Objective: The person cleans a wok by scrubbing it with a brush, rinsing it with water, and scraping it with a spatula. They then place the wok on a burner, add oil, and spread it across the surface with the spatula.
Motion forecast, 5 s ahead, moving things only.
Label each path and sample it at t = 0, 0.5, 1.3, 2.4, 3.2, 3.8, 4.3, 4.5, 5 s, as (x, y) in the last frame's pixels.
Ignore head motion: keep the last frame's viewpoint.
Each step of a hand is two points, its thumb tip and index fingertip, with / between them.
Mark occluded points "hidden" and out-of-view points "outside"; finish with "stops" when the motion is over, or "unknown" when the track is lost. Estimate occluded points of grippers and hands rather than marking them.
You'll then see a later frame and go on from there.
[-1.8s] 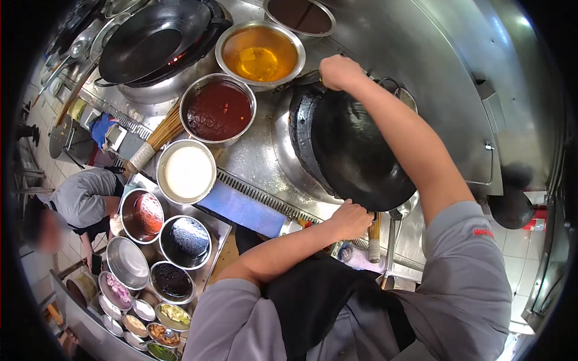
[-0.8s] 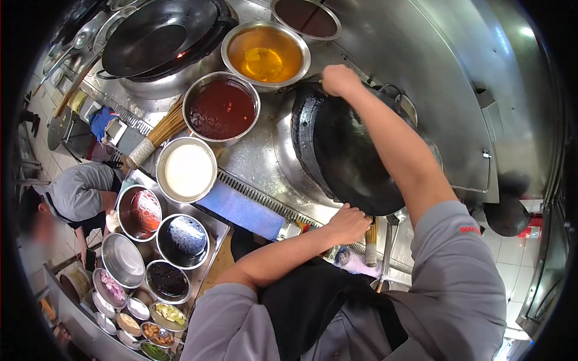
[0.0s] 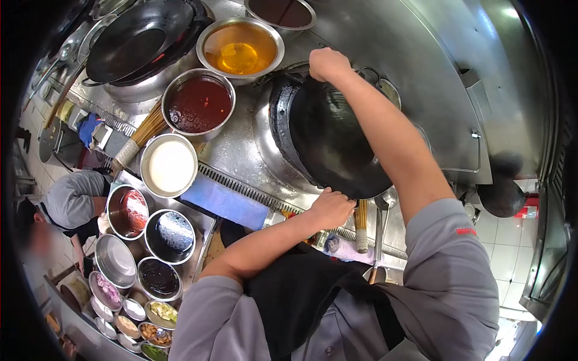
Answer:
metal scraper spatula with black and yellow handle: (305, 67) (301, 64) (306, 62) (297, 64) (299, 68) (294, 66) (287, 68) (318, 84) (308, 87)
left hand: (351, 211)/(350, 206) (351, 210)/(350, 207) (350, 210)/(353, 204) (347, 213)/(352, 203) (338, 47)/(320, 36) (325, 43)/(317, 37) (323, 62)/(318, 49) (353, 120)/(348, 93) (357, 110)/(349, 89)
right hand: (324, 68)/(320, 65) (319, 66)/(315, 62) (325, 58)/(319, 56) (315, 56)/(309, 53) (311, 68)/(310, 61) (306, 63)/(306, 56) (297, 62)/(300, 57) (328, 87)/(329, 82) (318, 111)/(320, 98)

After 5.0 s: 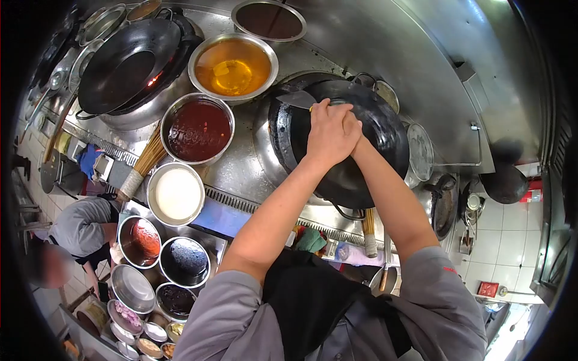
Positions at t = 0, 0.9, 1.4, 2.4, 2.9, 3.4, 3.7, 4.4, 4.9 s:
metal scraper spatula with black and yellow handle: (306, 104) (302, 109) (306, 108) (314, 113) (315, 114) (316, 115) (321, 117) (306, 106) (310, 99)
left hand: (358, 126)/(348, 104) (368, 232)/(363, 228) (368, 230)/(361, 226) (369, 229)/(359, 225) (362, 229)/(360, 223) (367, 227)/(359, 226) (368, 229)/(362, 225) (369, 229)/(363, 225) (372, 229)/(369, 225)
right hand: (318, 126)/(319, 113) (314, 124)/(314, 121) (315, 120)/(318, 118) (326, 121)/(324, 121) (323, 127)/(325, 125) (324, 126)/(324, 123) (329, 127)/(329, 125) (317, 114)/(318, 114) (320, 102)/(321, 101)

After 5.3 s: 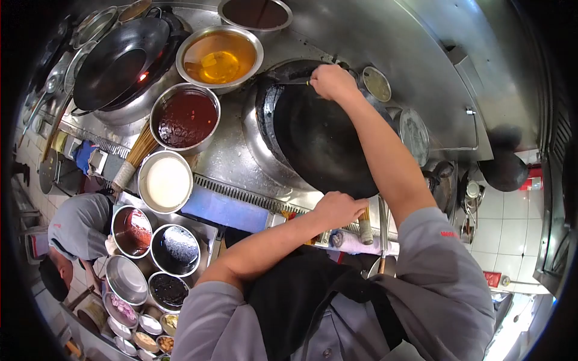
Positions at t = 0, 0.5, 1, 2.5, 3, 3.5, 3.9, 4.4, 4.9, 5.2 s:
metal scraper spatula with black and yellow handle: (303, 83) (293, 77) (295, 75) (309, 77) (310, 75) (296, 85) (283, 85) (280, 82) (275, 80) (276, 78)
left hand: (362, 212)/(360, 208) (363, 212)/(361, 206) (362, 211)/(357, 207) (360, 210)/(356, 207) (359, 209)/(353, 207) (362, 210)/(358, 208) (363, 211)/(359, 208) (360, 212)/(355, 206) (362, 213)/(367, 199) (364, 215)/(370, 197)
right hand: (314, 82)/(317, 81) (309, 78)/(311, 76) (308, 75)/(314, 73) (322, 78)/(323, 73) (322, 89)/(329, 82) (301, 100)/(307, 94) (290, 102)/(297, 97) (289, 102)/(294, 87) (283, 106)/(285, 87) (281, 100)/(284, 88)

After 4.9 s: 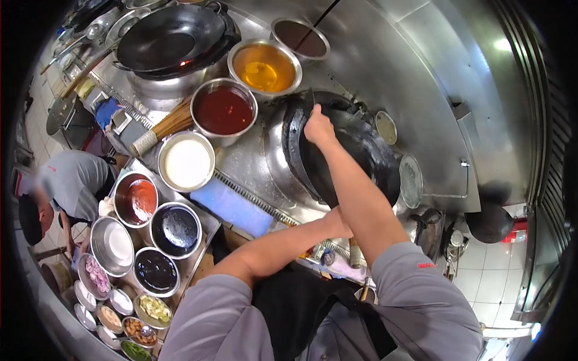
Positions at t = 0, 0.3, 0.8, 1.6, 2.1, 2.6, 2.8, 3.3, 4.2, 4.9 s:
metal scraper spatula with black and yellow handle: (311, 102) (312, 101) (310, 97) (328, 95) (322, 91) (326, 95) (327, 90) (330, 90) (362, 85) (411, 252)
left hand: (362, 229)/(368, 219) (365, 230)/(371, 216) (365, 228)/(370, 215) (361, 229)/(358, 228) (356, 228)/(356, 228) (356, 232)/(356, 231) (355, 230)/(358, 229) (356, 230)/(353, 229) (358, 227)/(352, 225) (362, 223)/(354, 220)
right hand: (312, 125)/(317, 110) (311, 119)/(315, 111) (309, 108)/(316, 101) (337, 100)/(338, 102) (334, 93)/(332, 92) (338, 96)/(338, 97) (336, 92)/(340, 96) (343, 90)/(344, 94) (367, 83)/(368, 82) (408, 268)/(401, 264)

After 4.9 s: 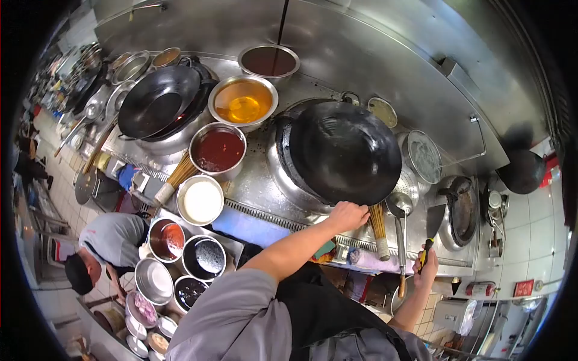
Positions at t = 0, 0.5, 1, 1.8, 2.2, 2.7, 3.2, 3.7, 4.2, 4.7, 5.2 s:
black wok: (345, 153) (374, 186) (340, 167) (337, 160) (335, 159) (334, 158) (333, 161) (333, 160) (333, 162) (404, 206) outside
metal scraper spatula with black and yellow handle: (432, 230) (343, 166) (282, 154) (279, 137) (277, 134) (279, 131) (277, 135) (276, 128) (287, 128) (416, 178) (409, 179)
left hand: (369, 215)/(360, 213) (380, 219)/(371, 218) (368, 218)/(369, 203) (366, 219)/(359, 217) (363, 218)/(356, 215) (361, 220)/(354, 217) (359, 219)/(353, 216) (358, 218)/(352, 217) (354, 222)/(347, 220) (352, 224)/(348, 221) (345, 293)/(341, 292)
right hand: (432, 248)/(425, 246) (362, 185)/(362, 164) (294, 159)/(296, 158) (288, 137)/(289, 136) (288, 135)/(286, 134) (290, 134)/(288, 133) (286, 137)/(289, 137) (283, 127)/(285, 128) (304, 139)/(303, 129) (423, 201)/(420, 186) (416, 191)/(403, 182)

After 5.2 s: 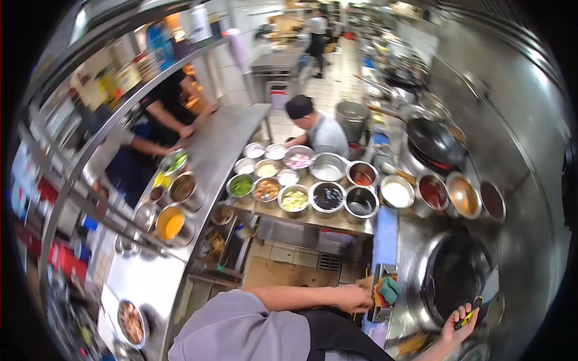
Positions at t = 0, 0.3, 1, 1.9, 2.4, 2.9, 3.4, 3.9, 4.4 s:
metal scraper spatula with black and yellow handle: (483, 296) (451, 250) (206, 271) (179, 254) (176, 251) (180, 253) (185, 254) (226, 237) (414, 312)
empty steel bowl: (125, 352) (125, 352) (125, 352) (122, 358) outside outside outside outside hidden
steel colander of chopped meat: (132, 323) (132, 323) (132, 323) (132, 323) (132, 323) (132, 323) (123, 327) (119, 345) hidden
left hand: (365, 310)/(365, 307) (302, 298)/(293, 296) (157, 307)/(160, 307) (124, 349)/(126, 343) (121, 360)/(121, 353) (148, 322)/(150, 314) (137, 325)/(138, 322) (155, 295)/(157, 298) (321, 296)/(324, 292)
right hand: (478, 309)/(479, 296) (456, 250)/(452, 234) (213, 275)/(209, 278) (188, 268)/(189, 269) (185, 266)/(185, 267) unknown

